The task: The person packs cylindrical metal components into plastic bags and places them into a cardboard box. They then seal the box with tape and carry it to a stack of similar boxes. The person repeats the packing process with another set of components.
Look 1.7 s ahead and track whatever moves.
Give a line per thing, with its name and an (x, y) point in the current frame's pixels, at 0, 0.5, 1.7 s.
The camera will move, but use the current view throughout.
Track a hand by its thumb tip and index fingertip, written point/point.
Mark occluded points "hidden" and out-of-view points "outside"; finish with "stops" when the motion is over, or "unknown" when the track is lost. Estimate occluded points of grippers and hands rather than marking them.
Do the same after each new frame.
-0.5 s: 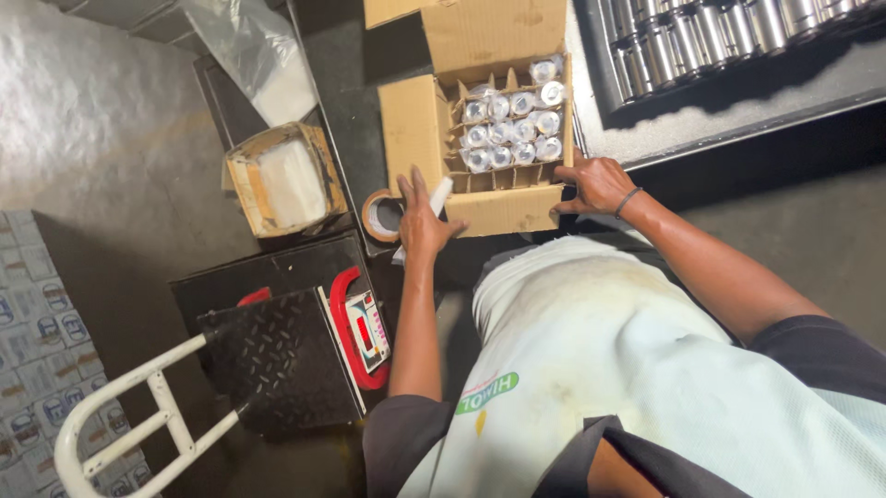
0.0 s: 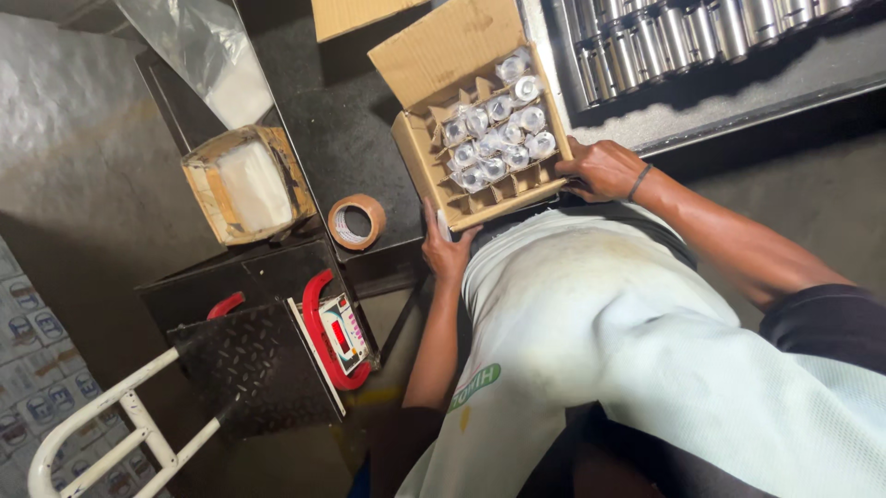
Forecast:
open cardboard box with dividers and wrapped cylinders: (487, 133) (518, 126) (516, 122)
small clear plastic bag: (443, 228) (445, 213) (422, 134)
left hand: (484, 224)/(424, 195) (481, 209)/(444, 183) (462, 117)/(454, 103)
right hand: (577, 194)/(565, 172) (593, 144)/(597, 129) (560, 84)/(580, 62)

